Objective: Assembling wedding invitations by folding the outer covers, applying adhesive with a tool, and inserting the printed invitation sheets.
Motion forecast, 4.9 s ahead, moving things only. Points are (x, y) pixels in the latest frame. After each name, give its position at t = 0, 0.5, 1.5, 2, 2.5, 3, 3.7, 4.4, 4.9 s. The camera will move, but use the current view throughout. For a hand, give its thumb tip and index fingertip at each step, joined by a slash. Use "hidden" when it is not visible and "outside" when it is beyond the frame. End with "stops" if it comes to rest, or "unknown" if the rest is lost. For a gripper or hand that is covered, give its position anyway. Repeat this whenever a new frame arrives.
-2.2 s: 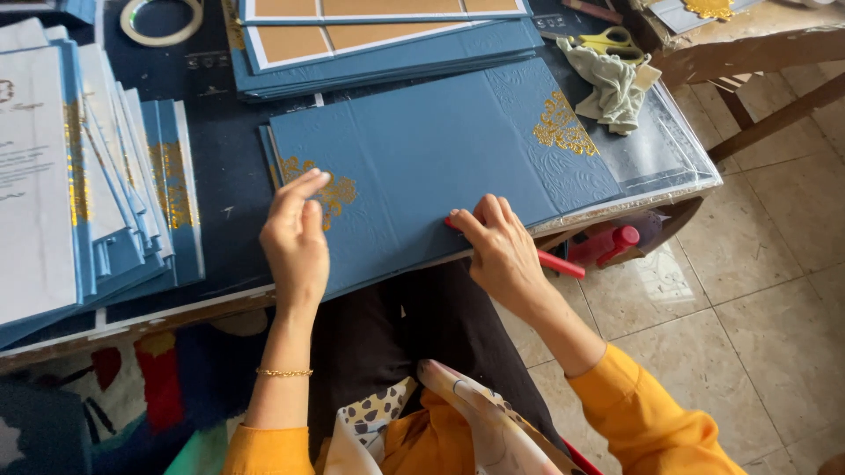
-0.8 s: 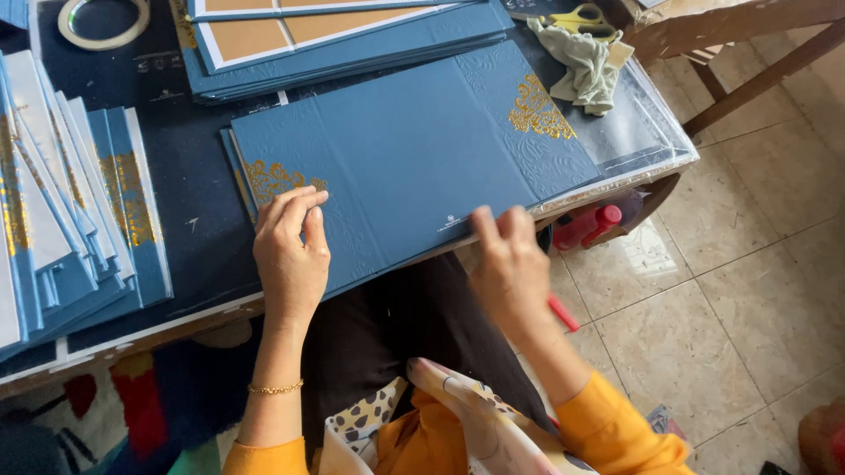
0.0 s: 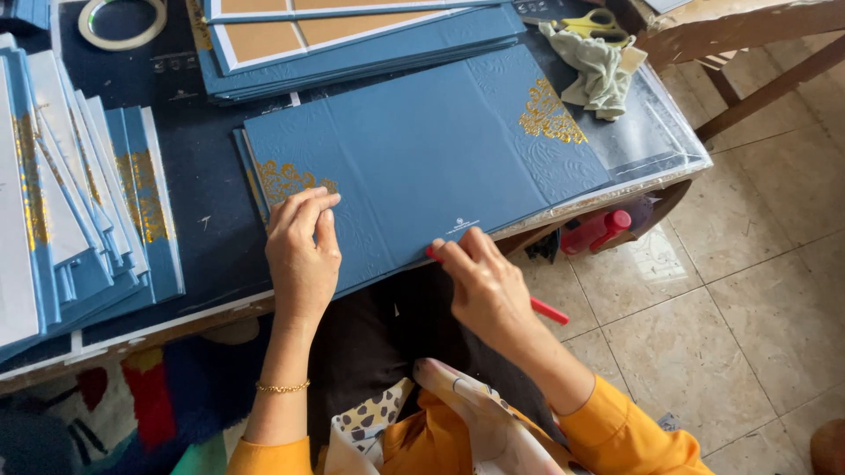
red stick tool: (541, 307) (543, 304) (521, 309) (508, 313) (492, 322) (522, 323) (534, 194) (509, 184) (498, 194)
left hand: (325, 211)/(338, 201) (325, 212)/(337, 202) (331, 212)/(342, 203) (331, 212)/(342, 204) (330, 213)/(341, 203) (331, 213)/(341, 205) (412, 285)/(423, 261) (416, 282)/(431, 259) (444, 329)/(454, 319)
right hand: (449, 267)/(436, 251) (461, 263)/(441, 235) (435, 275)/(419, 243) (422, 282)/(409, 250) (407, 288)/(394, 259) (444, 283)/(432, 246) (492, 230)/(454, 235) (454, 221)/(419, 228) (454, 223)/(424, 232)

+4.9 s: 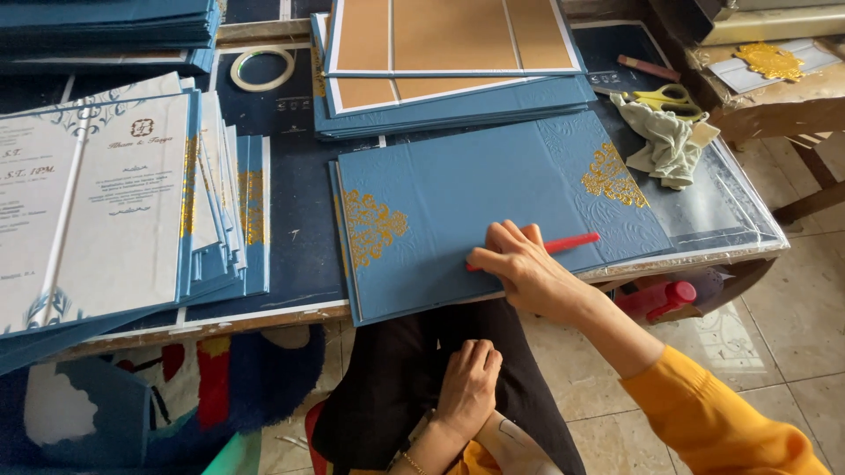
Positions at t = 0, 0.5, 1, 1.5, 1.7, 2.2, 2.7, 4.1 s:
red stick tool: (554, 245) (551, 248) (555, 256) (580, 297) (591, 352) (632, 382) (642, 382) (635, 386)
left hand: (484, 368)/(495, 360) (530, 467)/(532, 464) (484, 373)/(480, 369) (495, 432)/(501, 437) (478, 335)/(489, 339) (436, 264)/(433, 233) (440, 266)/(437, 234) (495, 298)/(502, 267)
right hand: (508, 266)/(479, 271) (508, 277)/(473, 271) (514, 288)/(479, 280) (516, 300)/(478, 280) (517, 322)/(488, 279) (565, 302)/(559, 256) (569, 305)/(564, 261) (572, 318)/(564, 258)

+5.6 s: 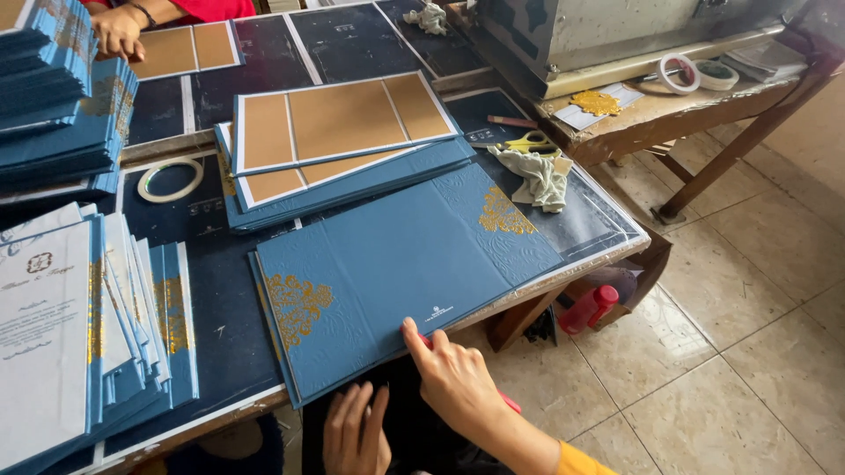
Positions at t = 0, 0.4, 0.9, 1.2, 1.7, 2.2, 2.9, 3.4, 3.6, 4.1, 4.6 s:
red stick tool: (510, 404) (503, 400) (505, 400) (492, 404) (541, 385) (561, 378) (553, 394) (524, 399) (521, 396) (538, 406) (534, 409)
left hand: (368, 413)/(383, 387) (339, 424)/(340, 424) unknown
right hand: (437, 368)/(411, 323) (439, 363)/(406, 322) (437, 367)/(407, 324) (422, 368)/(398, 325) (471, 348)/(453, 294) (484, 327)/(466, 292) (477, 351)/(456, 303) (453, 363)/(419, 320) (450, 359)/(421, 315) (463, 367)/(431, 322) (460, 367)/(428, 325)

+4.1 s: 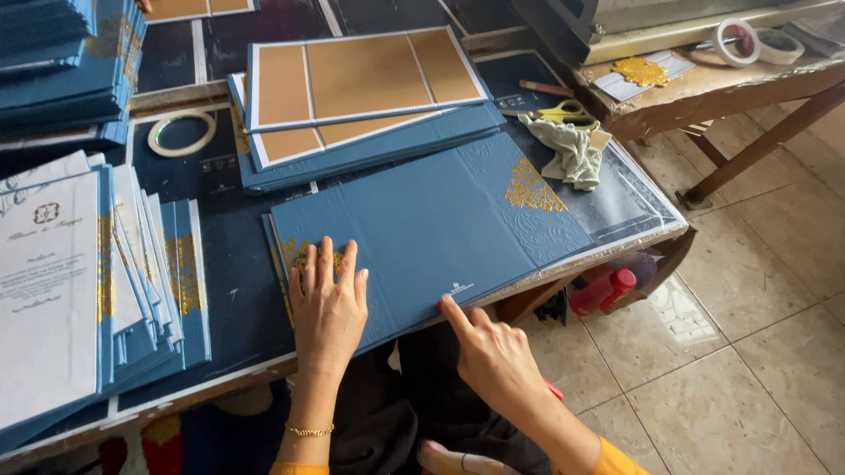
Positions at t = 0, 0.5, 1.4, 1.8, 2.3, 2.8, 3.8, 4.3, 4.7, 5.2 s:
red stick tool: (553, 391) (548, 393) (540, 396) (521, 380) (505, 398) (531, 395) (625, 368) (558, 371) (507, 393) (543, 369)
left hand: (363, 274)/(351, 243) (363, 275)/(351, 242) (364, 275)/(352, 244) (363, 275)/(352, 244) (364, 270)/(351, 245) (361, 269)/(347, 246) (430, 298)/(424, 255) (410, 275)/(417, 252) (398, 277)/(412, 256) (404, 275)/(411, 256)
right hand: (477, 345)/(447, 298) (473, 345)/(443, 301) (469, 349)/(439, 303) (450, 345)/(421, 297) (425, 357)/(403, 313) (458, 343)/(440, 300) (552, 297)/(540, 263) (478, 334)/(451, 286) (436, 354)/(414, 307) (463, 331)/(435, 288)

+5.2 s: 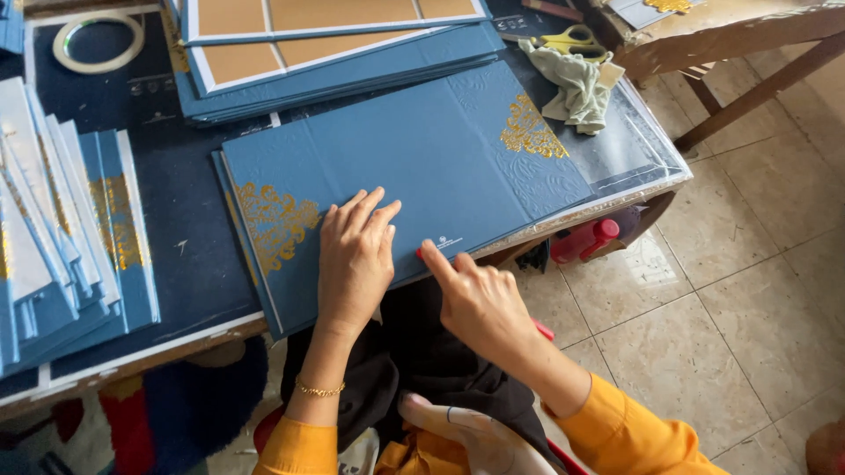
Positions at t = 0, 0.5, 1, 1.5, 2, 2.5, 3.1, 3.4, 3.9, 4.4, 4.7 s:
red stick tool: (541, 330) (532, 333) (530, 340) (547, 352) (555, 348) (543, 329) (451, 272) (537, 315) (535, 313) (537, 332) (536, 331)
left hand: (391, 227)/(399, 205) (391, 226)/(399, 204) (391, 227)/(399, 205) (410, 237)/(402, 206) (413, 240)/(404, 208) (412, 239)/(402, 208) (408, 236)/(401, 206) (406, 235)/(402, 207) stops
right hand: (456, 288)/(426, 242) (450, 292)/(422, 244) (451, 298)/(422, 249) (464, 304)/(437, 253) (468, 300)/(441, 250) (461, 284)/(434, 242) (462, 286)/(444, 264) (454, 269)/(427, 239) (451, 273)/(426, 233) (459, 287)/(429, 245) (457, 286)/(427, 246)

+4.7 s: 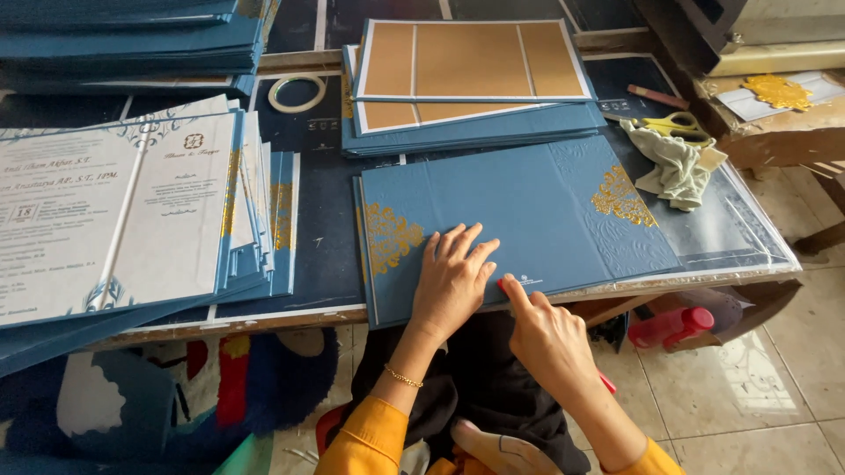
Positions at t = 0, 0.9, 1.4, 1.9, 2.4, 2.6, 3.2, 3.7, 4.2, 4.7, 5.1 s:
red stick tool: (606, 383) (565, 334) (574, 334) (586, 345) (582, 336) (545, 371) (558, 405) (571, 381) (698, 337) (710, 286) (708, 297)
blue invitation cover with gold ornaments: (506, 224) (496, 232) (525, 213) (464, 84) stops
blue invitation cover with brown cardboard lining: hidden hidden (394, 296) (394, 296) (506, 233) (519, 250) (540, 136) (532, 196) (509, 219) stops
left hand: (490, 264)/(495, 241) (474, 185)/(462, 152) (472, 152)/(473, 147) (480, 122)/(479, 126) (466, 188)/(468, 167) (496, 240)/(494, 203) (485, 140)/(511, 138) (500, 240)/(523, 229) (517, 303)/(525, 277) (553, 289)/(539, 275) (554, 287)/(532, 285)
right hand: (532, 323)/(510, 282) (527, 316)/(534, 285) (573, 326)/(578, 308) (559, 334)/(553, 314) (541, 328)/(543, 307) (489, 375)/(496, 345) (475, 434)/(483, 407) (525, 398)/(506, 394) (619, 321)/(616, 313) (633, 271)/(630, 268) (636, 289)/(619, 282)

